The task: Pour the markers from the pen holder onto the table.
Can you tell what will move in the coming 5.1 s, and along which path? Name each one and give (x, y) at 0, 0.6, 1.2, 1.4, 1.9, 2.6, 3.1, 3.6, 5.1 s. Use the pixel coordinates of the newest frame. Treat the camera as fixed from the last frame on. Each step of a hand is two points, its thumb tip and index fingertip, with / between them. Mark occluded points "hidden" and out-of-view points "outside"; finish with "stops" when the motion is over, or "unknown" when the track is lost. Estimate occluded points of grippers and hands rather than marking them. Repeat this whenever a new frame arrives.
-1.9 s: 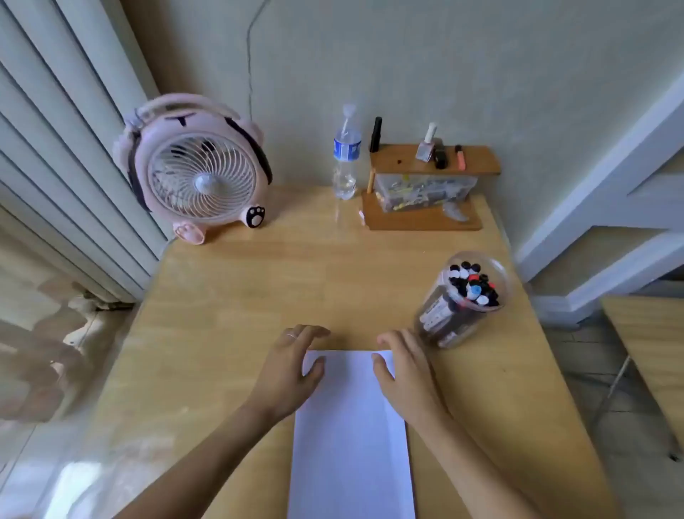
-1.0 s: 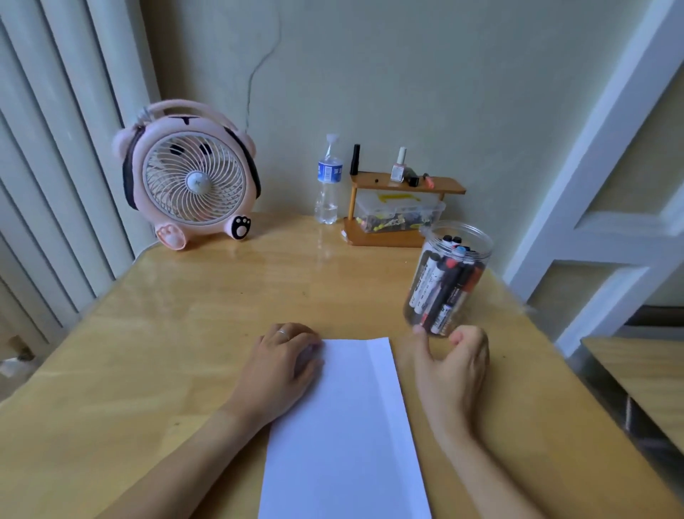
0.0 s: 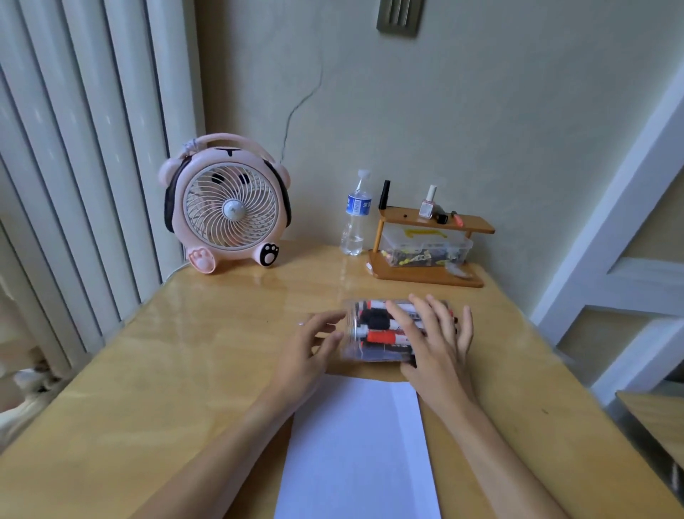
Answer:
clear plastic pen holder jar: (393, 331) (380, 330) (379, 331) (393, 326) (411, 322) (401, 323) (399, 313) (391, 319) (427, 318)
bunch of markers: (387, 331) (372, 330) (374, 332) (385, 327) (401, 323) (393, 324) (386, 312) (380, 320) (352, 329)
white marker with light blue end: hidden hidden hidden (337, 324) (332, 321) (285, 314) stops
left hand: (339, 332)/(348, 316) (358, 337)/(347, 315) (357, 337)/(347, 325) (328, 325)/(324, 321) (301, 329)/(306, 318) (341, 324)/(347, 310) (373, 309)/(369, 302) (358, 315)/(355, 309) (322, 318)/(315, 315)
right hand: (422, 366)/(392, 306) (415, 356)/(379, 302) (414, 359)/(379, 303) (424, 360)/(394, 301) (443, 359)/(414, 298) (431, 354)/(404, 294) (432, 343)/(399, 282) (422, 346)/(394, 288) (454, 353)/(428, 291)

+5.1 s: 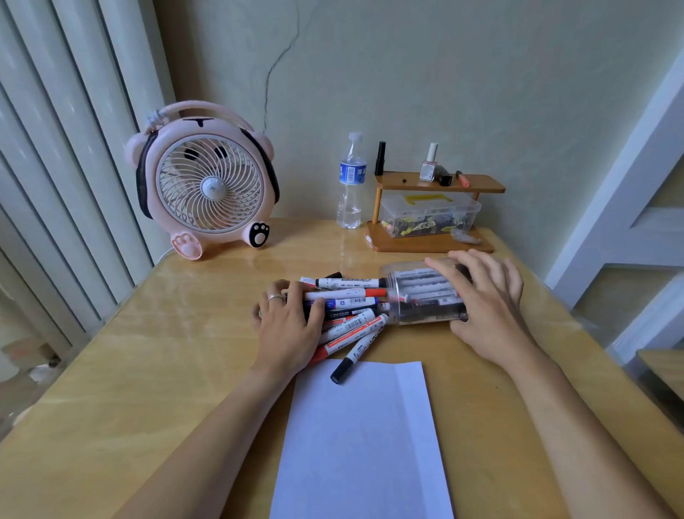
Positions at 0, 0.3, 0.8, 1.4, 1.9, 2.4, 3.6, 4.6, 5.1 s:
clear plastic pen holder jar: (432, 291) (457, 292) (451, 282) (398, 292) (396, 291) (396, 293) (373, 286) (409, 278) (426, 269)
left hand: (316, 300)/(310, 297) (314, 300)/(314, 290) (322, 299)/(324, 281) (372, 294)/(375, 261) (373, 280)/(378, 285) (363, 271)/(386, 280) (320, 278)/(330, 267) (335, 290)/(342, 275) (353, 300)/(352, 283)
right hand: (463, 327)/(431, 262) (489, 327)/(457, 263) (478, 316)/(452, 249) (427, 327)/(401, 261) (433, 330)/(400, 261) (433, 331)/(396, 263) (433, 308)/(372, 249) (449, 308)/(400, 248) (476, 297)/(414, 248)

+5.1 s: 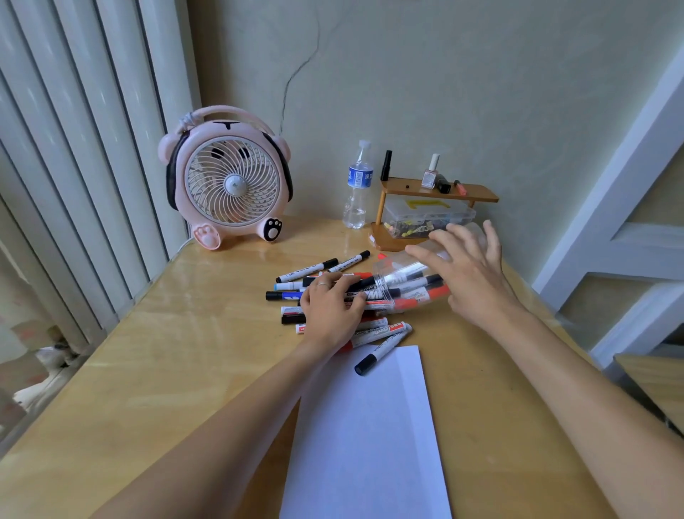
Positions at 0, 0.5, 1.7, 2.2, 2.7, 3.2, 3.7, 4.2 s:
clear plastic pen holder jar: (425, 265) (453, 269) (469, 294) (475, 301) (514, 279) (503, 285) (481, 292) (489, 295)
bunch of markers: (366, 297) (364, 295) (365, 304) (347, 302) stops
white marker with black cap: (382, 351) (382, 351) (382, 351) (405, 365) (398, 357) (394, 351) stops
left hand: (360, 291)/(359, 276) (354, 291)/(356, 279) (361, 301)/(359, 281) (405, 371)/(408, 334) (397, 359)/(397, 326) (387, 355)/(392, 323) (386, 355)/(392, 326) (380, 358)/(392, 335)
right hand: (468, 292)/(416, 247) (504, 299)/(448, 247) (523, 326)/(467, 269) (526, 324)/(466, 268) (554, 323)/(513, 246) (504, 334)/(514, 259) (469, 333)/(513, 269) (448, 322)/(514, 300)

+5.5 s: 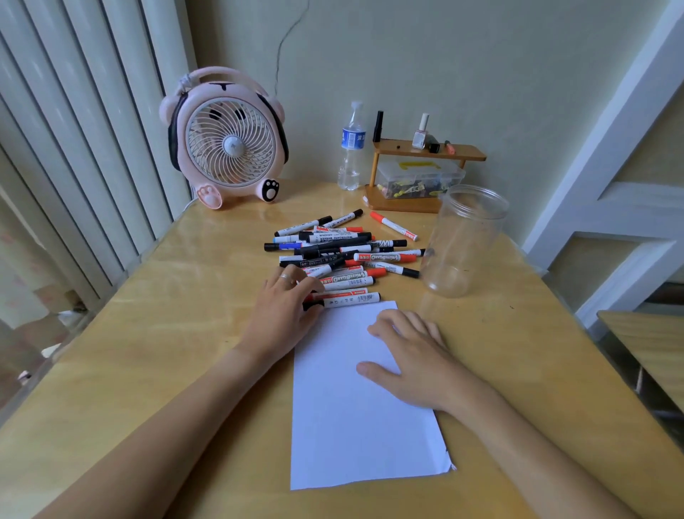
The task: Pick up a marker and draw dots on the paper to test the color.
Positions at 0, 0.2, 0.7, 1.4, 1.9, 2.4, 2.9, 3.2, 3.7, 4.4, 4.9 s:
white sheet of paper: (361, 398) (363, 395) (363, 395) (363, 395) (363, 395) (363, 395) (369, 388) stops
white marker with black cap: (344, 301) (335, 303) (337, 307) (335, 302) (364, 301) (389, 291) (355, 326) (362, 309) (364, 284) (356, 301) (353, 304)
left hand: (316, 309)/(318, 292) (315, 312)/(320, 301) (318, 304)/(324, 297) (326, 293)/(322, 307) (309, 307)/(310, 299) (297, 314)/(304, 306) (317, 326)/(313, 298) (323, 333)/(324, 307) (326, 339)/(316, 314) (317, 340)/(316, 292) (322, 343)/(317, 301)
right hand: (363, 363)/(369, 338) (359, 301)/(370, 307) (347, 309)/(354, 308) (340, 302)/(344, 306) (360, 280)/(360, 267) (366, 292)/(369, 294) (351, 330)/(330, 317) (363, 317)/(342, 302) (353, 281)/(341, 284) (332, 303)/(339, 307) (328, 304)/(337, 309)

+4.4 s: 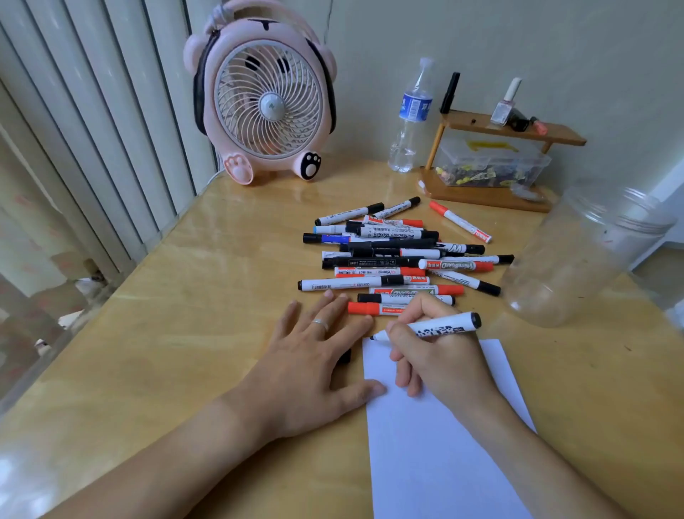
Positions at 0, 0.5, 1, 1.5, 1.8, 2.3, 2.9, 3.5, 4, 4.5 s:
white marker with black cap: (427, 327) (422, 331) (418, 332) (423, 332) (419, 332) (427, 331) (410, 337) (424, 337) (429, 346) (500, 353)
left hand: (379, 384)/(372, 309) (386, 390)/(374, 322) (387, 389)/(373, 325) (385, 389)/(365, 334) (383, 390)/(365, 335) (343, 359)/(336, 342) (354, 342)/(361, 332) (374, 345)/(362, 360) (380, 355)/(365, 377) (421, 386)/(428, 332)
right hand: (394, 327)/(405, 335) (389, 328)/(401, 337) (384, 328)/(396, 338) (388, 331)/(399, 339) (385, 328)/(396, 338) (393, 330)/(403, 341) (373, 341)/(382, 338) (430, 326)/(419, 345) (427, 327)/(415, 348) (489, 346)/(489, 348)

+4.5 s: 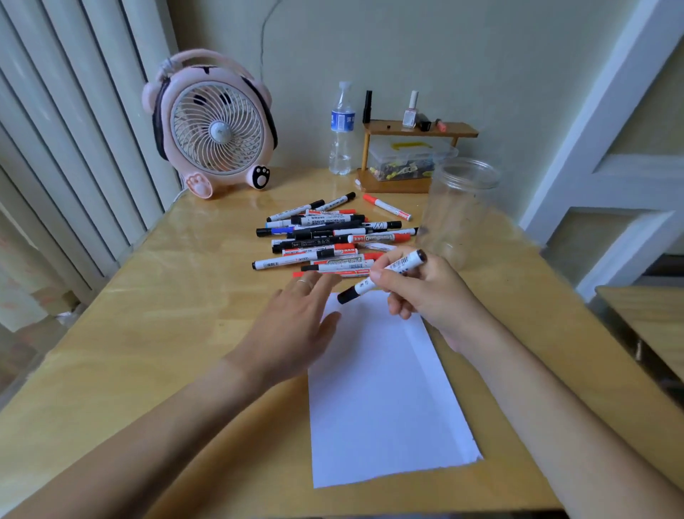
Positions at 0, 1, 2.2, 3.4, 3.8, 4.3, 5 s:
white marker with black cap: (382, 276) outside hidden hidden hidden hidden hidden
white marker with red cap: (333, 274) (333, 274) (333, 274) (335, 280) (334, 298) (329, 299) (358, 246)
left hand: (339, 312)/(342, 276) (511, 362)/(514, 341) (580, 369)/(563, 356) (310, 281)/(320, 272) (321, 290)/(314, 303) (305, 290)/(306, 300) (299, 293)/(295, 276)
right hand: (374, 273)/(375, 274) outside/(682, 337) outside/(683, 384) (339, 280)/(341, 272) (330, 298)/(337, 298) (316, 303)/(342, 302) (344, 262)/(341, 256)

